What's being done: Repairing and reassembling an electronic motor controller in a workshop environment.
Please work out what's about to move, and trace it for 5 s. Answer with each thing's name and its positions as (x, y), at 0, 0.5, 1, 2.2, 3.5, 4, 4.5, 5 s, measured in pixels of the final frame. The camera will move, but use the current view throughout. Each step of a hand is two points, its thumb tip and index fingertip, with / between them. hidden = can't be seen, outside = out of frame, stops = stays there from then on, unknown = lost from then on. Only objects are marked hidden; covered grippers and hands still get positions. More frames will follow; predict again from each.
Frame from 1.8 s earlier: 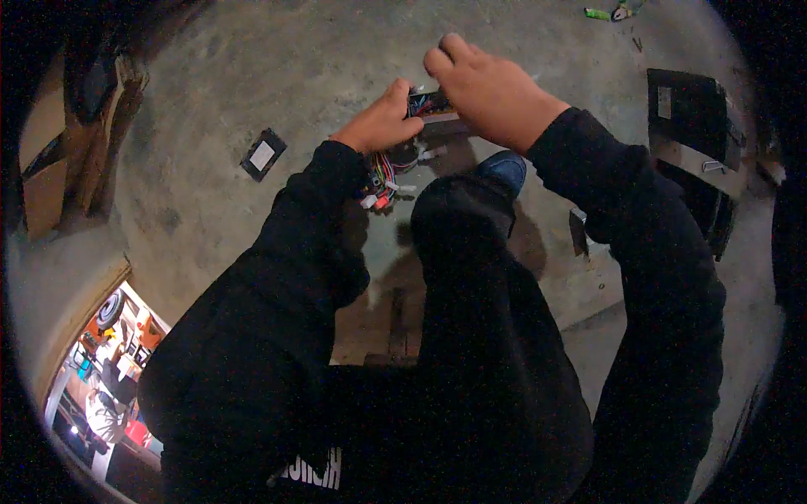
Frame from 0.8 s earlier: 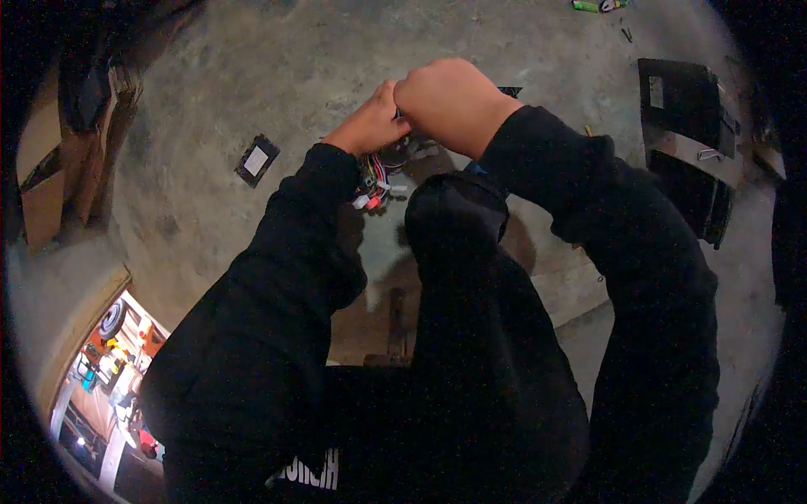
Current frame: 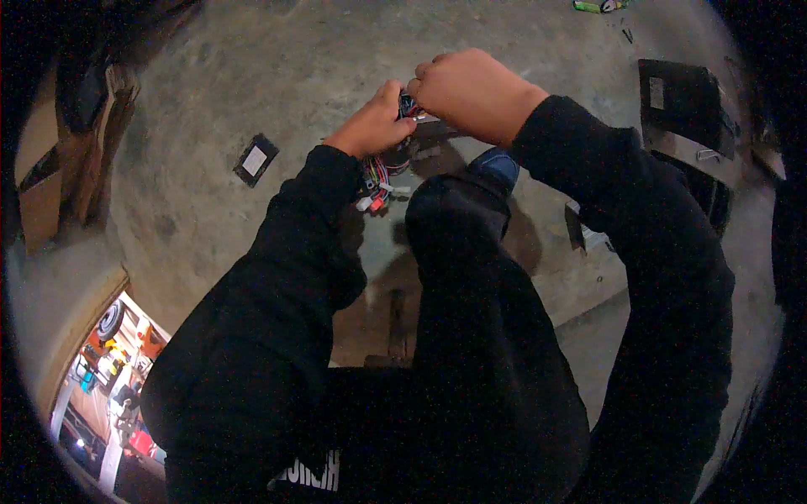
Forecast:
motor controller circuit board with wire harness: (426, 123) (416, 135) (432, 124) (430, 125) (444, 116) (441, 122) (436, 122) (442, 118)
right hand: (442, 104)/(428, 95) (436, 108)/(440, 105) (445, 106)/(426, 91) (433, 103)/(414, 89) (434, 85)/(429, 69) (428, 95)/(446, 79) (424, 70)/(437, 47) (444, 95)/(431, 73)

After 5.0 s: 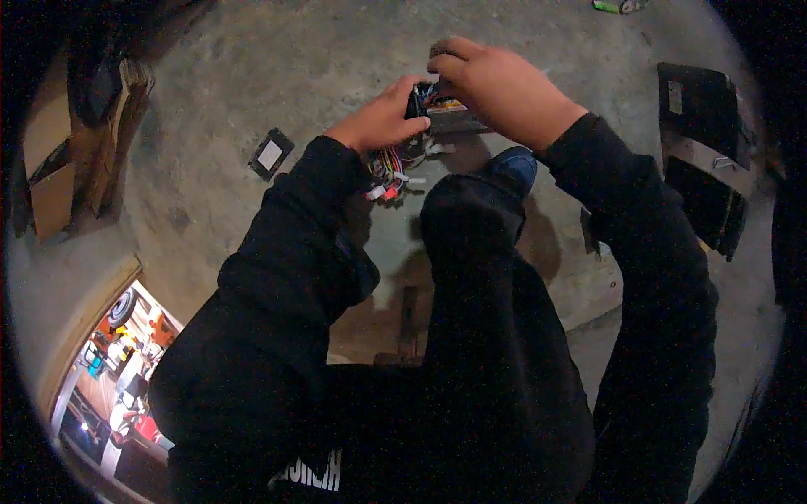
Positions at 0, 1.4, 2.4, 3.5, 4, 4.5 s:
motor controller circuit board with wire harness: (451, 113) (444, 121) (444, 121) (428, 52) outside (360, 22)
dark-handled screwdriver: hidden hidden hidden (537, 78) (495, 26) (438, 36)
left hand: (426, 122)/(423, 80) outside (163, 117)/(165, 103) (422, 77)/(422, 80) (413, 90)/(404, 67) (402, 75)/(395, 47)
right hand: (451, 90)/(438, 68) (460, 96)/(443, 87) (455, 55)/(451, 45) (529, 81)/(531, 73) (487, 24)/(487, 5) (434, 28)/(445, 13)

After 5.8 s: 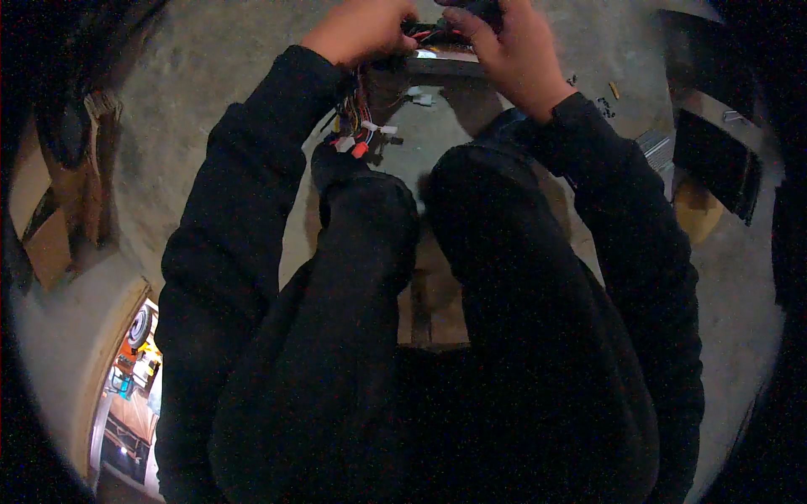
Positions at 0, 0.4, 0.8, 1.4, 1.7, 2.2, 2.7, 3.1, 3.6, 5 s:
motor controller circuit board with wire harness: (444, 57) (446, 55) (435, 49) (426, 42) (423, 43) (421, 40) (422, 40) (421, 36) (418, 42) (405, 37)
dark-handled screwdriver: (451, 21) (454, 20) (448, 17) (439, 12) (432, 5) (427, 1) outside outside (398, 8) (391, 0)
left hand: (409, 46)/(411, 27) (411, 41)/(404, 32) (398, 30)/(386, 27) (403, 25)/(390, 25) (402, 23)/(389, 24) (403, 22)/(385, 20) (404, 19)/(387, 20) (396, 23)/(387, 18) (399, 29)/(402, 18) (399, 13)/(397, 12)
right hand: (458, 13)/outside (463, 5)/outside outside outside outside outside outside outside (427, 3)/outside outside

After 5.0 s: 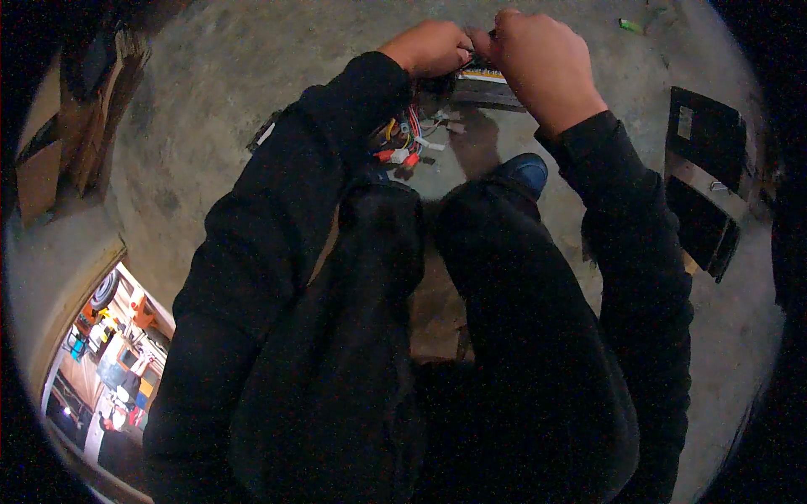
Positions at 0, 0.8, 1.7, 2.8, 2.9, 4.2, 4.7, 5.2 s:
motor controller circuit board with wire harness: (479, 84) (482, 86) (473, 83) (479, 86) (481, 86) (488, 86) (494, 91) (485, 92)
dark-handled screwdriver: (483, 50) (481, 47) hidden (485, 43) (488, 43) (492, 51) (493, 64) (489, 62)
left hand: (469, 57)/(464, 55) (465, 57)/(457, 58) (464, 59)/(461, 59) (464, 61)/(459, 62) (464, 61)/(459, 62) (459, 76)/(476, 57) (474, 75)/(488, 59) (476, 100)/(477, 61)
right hand: (483, 40)/(507, 41) (495, 45)/(494, 32) (484, 37)/(504, 40) (484, 46)/(498, 37) (486, 47)/(501, 38) (507, 47)/(508, 30) (520, 62)/(526, 56) (500, 46)/(520, 54)

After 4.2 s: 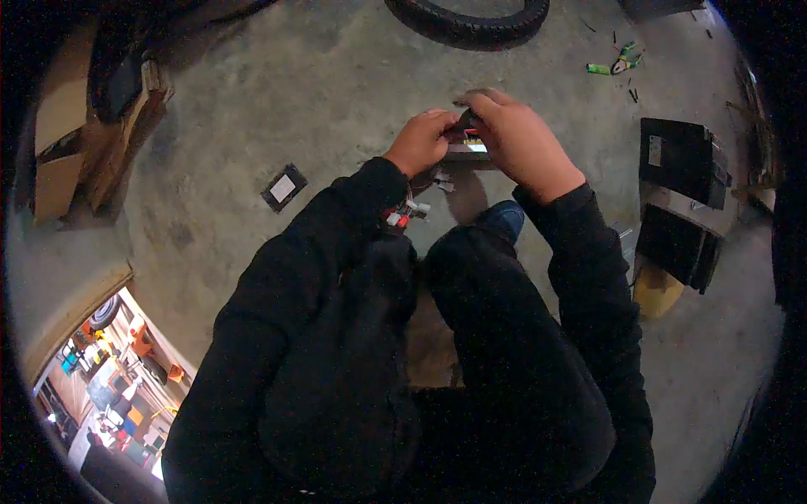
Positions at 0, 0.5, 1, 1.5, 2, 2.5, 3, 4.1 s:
dark-handled screwdriver: (464, 121) (467, 130) (464, 129) (462, 129) (466, 117) (470, 105) (467, 110) (461, 127)
left hand: (443, 140)/(457, 122) (455, 138)/(466, 124) (457, 160)/(456, 127) (462, 145)/(452, 131) (456, 149)/(458, 128) (454, 129)/(454, 117) (459, 123)/(459, 108) (455, 131)/(457, 113)
right hand: (475, 117)/(477, 101) (488, 127)/(494, 121) (472, 115)/(489, 119) (454, 107)/(488, 116) (443, 109)/(478, 127) (456, 103)/(480, 105) (476, 107)/(479, 97) (459, 97)/(480, 104)

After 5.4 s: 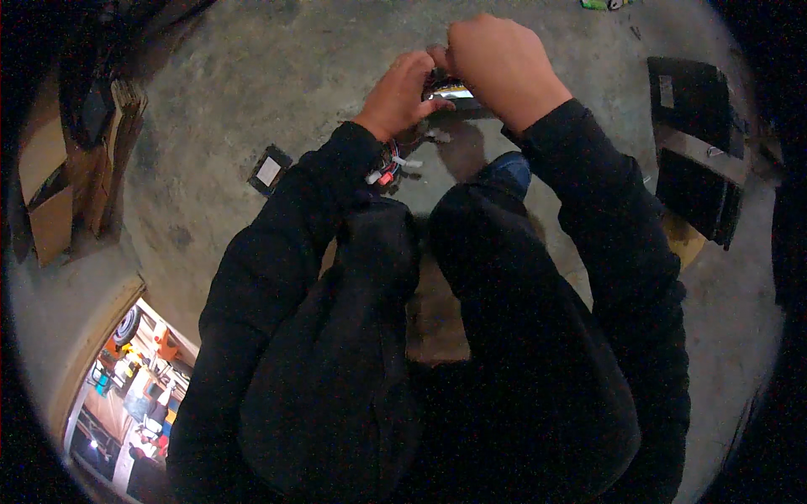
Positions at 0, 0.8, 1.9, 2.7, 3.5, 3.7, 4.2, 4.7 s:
motor controller circuit board with wire harness: (451, 98) (463, 91) (433, 84) (428, 86) (451, 87) (451, 87) (439, 87) (432, 89)
dark-handled screwdriver: hidden (643, 63) hidden hidden (568, 269) (568, 265) (573, 263) hidden
ribbed aluminum controller housing: (636, 192) (636, 192) (608, 208) (607, 212) (602, 210) (602, 210) (610, 212) (612, 210)
left hand: (447, 102)/(435, 68) (436, 102)/(407, 53) (390, 111)/(383, 90) (324, 95)/(329, 93) (408, 100)/(408, 89) (418, 142)/(439, 128) (401, 138)/(407, 117) (378, 137)/(362, 89)
right hand: (442, 53)/(468, 56) (642, 48)/(639, 45) (608, 198)/(637, 222) (612, 206)/(633, 226) (576, 255)/(590, 259) (576, 251)/(590, 258) (625, 209)/(638, 236) (607, 193)/(641, 222)

